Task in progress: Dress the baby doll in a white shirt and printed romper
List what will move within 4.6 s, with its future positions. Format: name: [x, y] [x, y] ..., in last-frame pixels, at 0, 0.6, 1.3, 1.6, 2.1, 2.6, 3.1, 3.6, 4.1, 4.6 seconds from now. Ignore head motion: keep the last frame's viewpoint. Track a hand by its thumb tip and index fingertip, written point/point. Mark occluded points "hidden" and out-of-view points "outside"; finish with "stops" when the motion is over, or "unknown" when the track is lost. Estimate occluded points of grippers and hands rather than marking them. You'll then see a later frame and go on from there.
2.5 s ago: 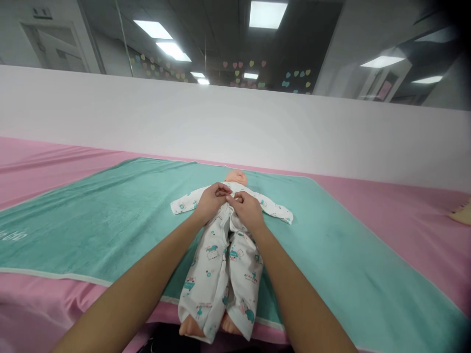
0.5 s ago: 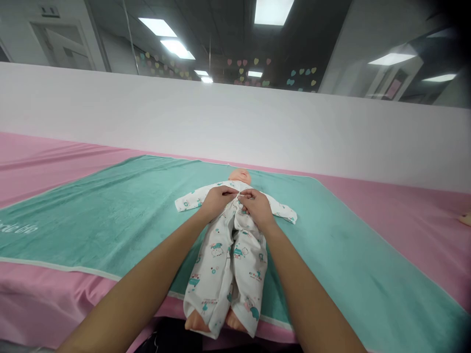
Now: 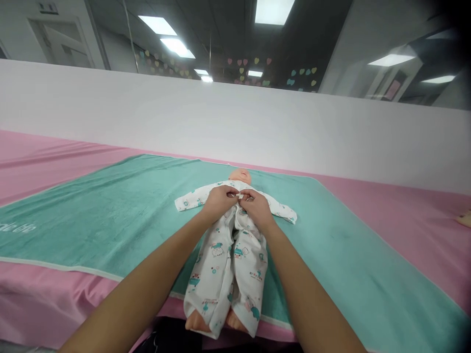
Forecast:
left hand: [237, 197]/[240, 194] [232, 197]/[238, 193] [232, 195]/[235, 188] [234, 194]/[232, 187] [234, 194]/[232, 189] [234, 193]/[232, 190] [236, 192]/[235, 191] [239, 194]/[236, 193] stops

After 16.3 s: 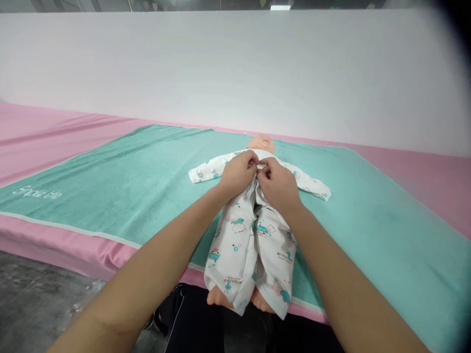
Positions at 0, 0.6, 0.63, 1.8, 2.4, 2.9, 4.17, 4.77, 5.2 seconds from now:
left hand: [251, 166]/[258, 166] [251, 167]/[258, 166] [251, 167]/[257, 166] [259, 166]/[257, 166] [260, 167]/[258, 164] [260, 168]/[260, 166] [195, 165]/[193, 165] [201, 168]/[194, 168] [193, 166]/[192, 162]
right hand: [263, 173]/[258, 166] [262, 173]/[258, 167] [262, 173]/[258, 167] [281, 167]/[278, 164] [287, 171]/[282, 170] [287, 172]/[282, 170] [320, 178]/[320, 182] unknown

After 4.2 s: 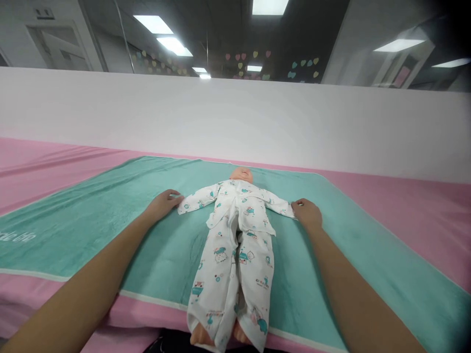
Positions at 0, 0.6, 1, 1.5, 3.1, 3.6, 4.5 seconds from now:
baby doll in white printed outfit: [238, 236] [241, 236] [239, 235] [238, 235] [228, 206] stops
left hand: [183, 197]/[181, 196] [188, 200]/[181, 199] [181, 198]/[180, 194] [170, 195]/[169, 192] [215, 201]/[209, 183] [207, 199]/[206, 199] [206, 204]/[204, 211]

